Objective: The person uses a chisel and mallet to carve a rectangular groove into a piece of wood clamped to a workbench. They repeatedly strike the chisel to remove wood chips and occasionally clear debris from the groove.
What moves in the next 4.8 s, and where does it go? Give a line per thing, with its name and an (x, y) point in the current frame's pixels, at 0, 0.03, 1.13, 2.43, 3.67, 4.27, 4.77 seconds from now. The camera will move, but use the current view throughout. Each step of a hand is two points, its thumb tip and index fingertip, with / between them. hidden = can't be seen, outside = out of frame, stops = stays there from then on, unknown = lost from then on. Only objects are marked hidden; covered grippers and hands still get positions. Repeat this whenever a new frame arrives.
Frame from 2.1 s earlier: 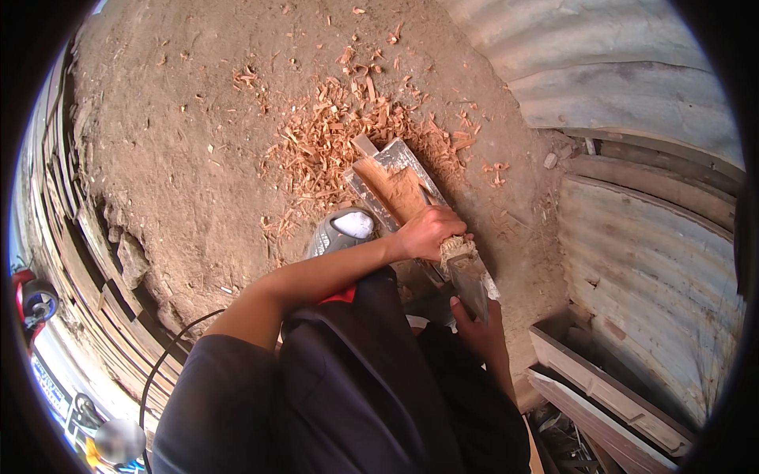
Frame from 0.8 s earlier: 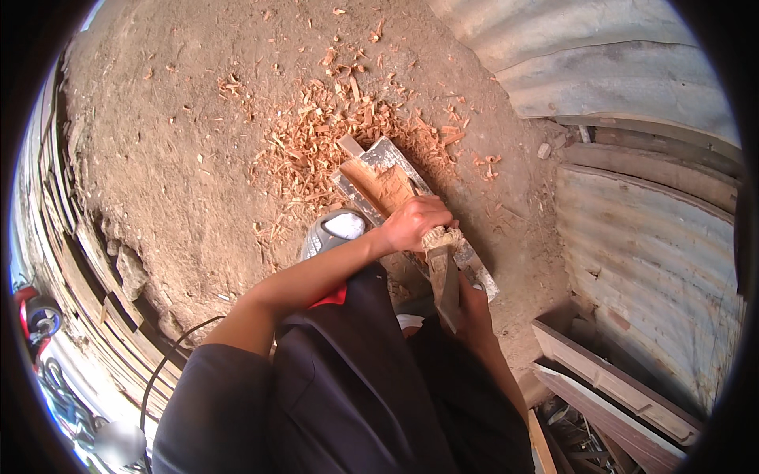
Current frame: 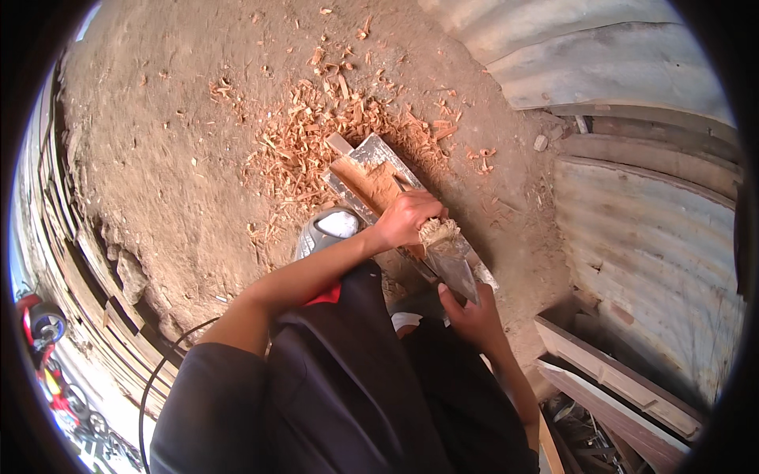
chisel with frayed wooden handle: (423, 216) (423, 216) (418, 214) (363, 177) (427, 232) (394, 209) (425, 220)
steel hatchet: (457, 275) (459, 278) (464, 296) (435, 234) (433, 250) (438, 256) (437, 260)
left hand: (436, 234)/(440, 217) (437, 233)/(441, 215) (432, 227)/(441, 214) (387, 199)/(395, 185) (419, 257)/(444, 238) (391, 233)/(415, 215) (432, 240)/(434, 221)
right hand: (442, 291)/(444, 278) (445, 292)/(447, 279) (442, 289)/(447, 278) (426, 243)/(430, 243) (421, 263)/(424, 258) (431, 272)/(432, 270) (431, 272)/(428, 276)

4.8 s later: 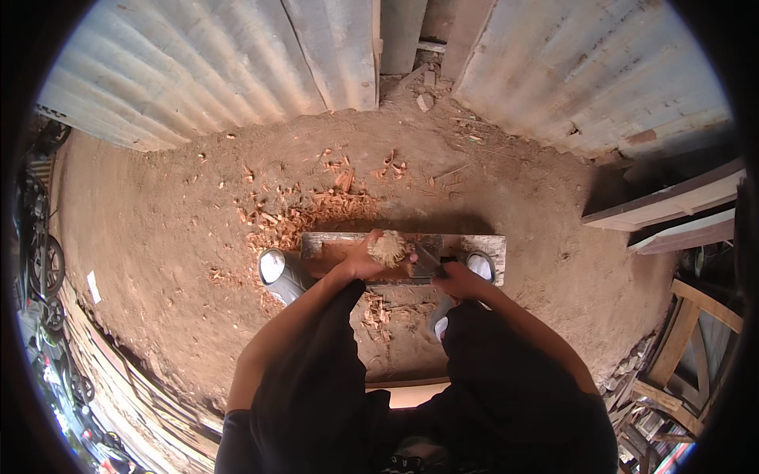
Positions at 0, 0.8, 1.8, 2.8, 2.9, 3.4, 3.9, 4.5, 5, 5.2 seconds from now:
chisel with frayed wooden handle: (387, 251) (392, 276) (389, 262) (395, 259) (396, 259) (397, 260) (394, 258) stops
steel hatchet: (431, 265) (473, 245) (456, 278) (461, 273) (469, 271) (463, 272) (467, 267) (464, 263) (480, 255) (459, 257)
left hand: (403, 259)/(396, 244) (400, 286)/(415, 269) (409, 272)/(405, 261) (407, 269)/(412, 259) (408, 269)/(413, 259) (409, 269)/(416, 259) (407, 267)/(412, 256) stops
right hand: (431, 279)/(437, 282) (459, 259)/(460, 257) (440, 289)/(437, 283) (449, 287)/(442, 274) (449, 284)/(445, 271) (448, 284)/(448, 273) (444, 279)/(446, 276) (447, 278)/(448, 273) (446, 274)/(447, 271) (443, 265)/(450, 272)

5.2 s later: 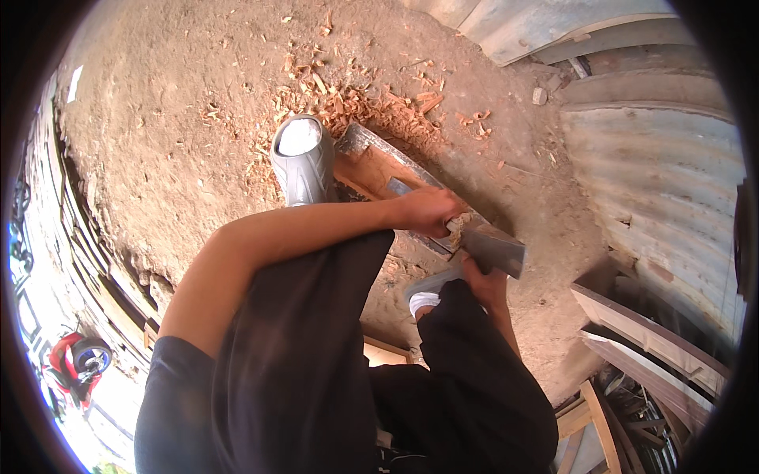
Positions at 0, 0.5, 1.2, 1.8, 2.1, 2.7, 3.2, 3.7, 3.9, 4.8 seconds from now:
steel hatchet: (490, 254) (485, 256) (489, 252) (486, 252) (493, 245) (495, 248) (508, 243) (498, 247) (518, 250) (500, 240)
left hand: (442, 228)/(453, 219) (441, 227)/(454, 220) (442, 226)/(454, 218) (447, 228)/(465, 215) (450, 224)/(471, 207) (451, 222)/(460, 212) (457, 221)/(464, 209) (454, 221)/(461, 214) (453, 222)/(463, 213) (446, 224)/(456, 214)
right hand: (471, 250)/(472, 260) (460, 255)/(463, 255) (467, 249)/(472, 253) (473, 251)/(476, 251) (470, 247)/(474, 254) (479, 244)/(480, 243) (479, 241)/(483, 230) (478, 252)/(481, 248) stops

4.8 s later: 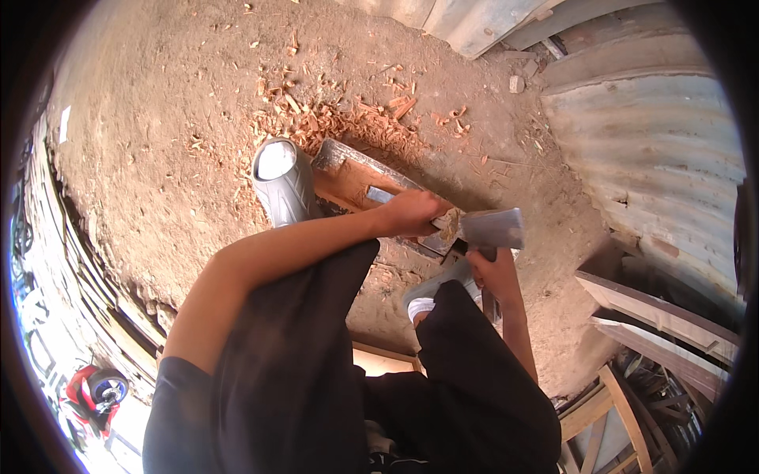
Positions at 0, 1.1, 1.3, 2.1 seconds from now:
left hand: (434, 227)/(443, 216) (434, 231)/(445, 216) (433, 230)/(443, 216) (431, 244)/(442, 229)

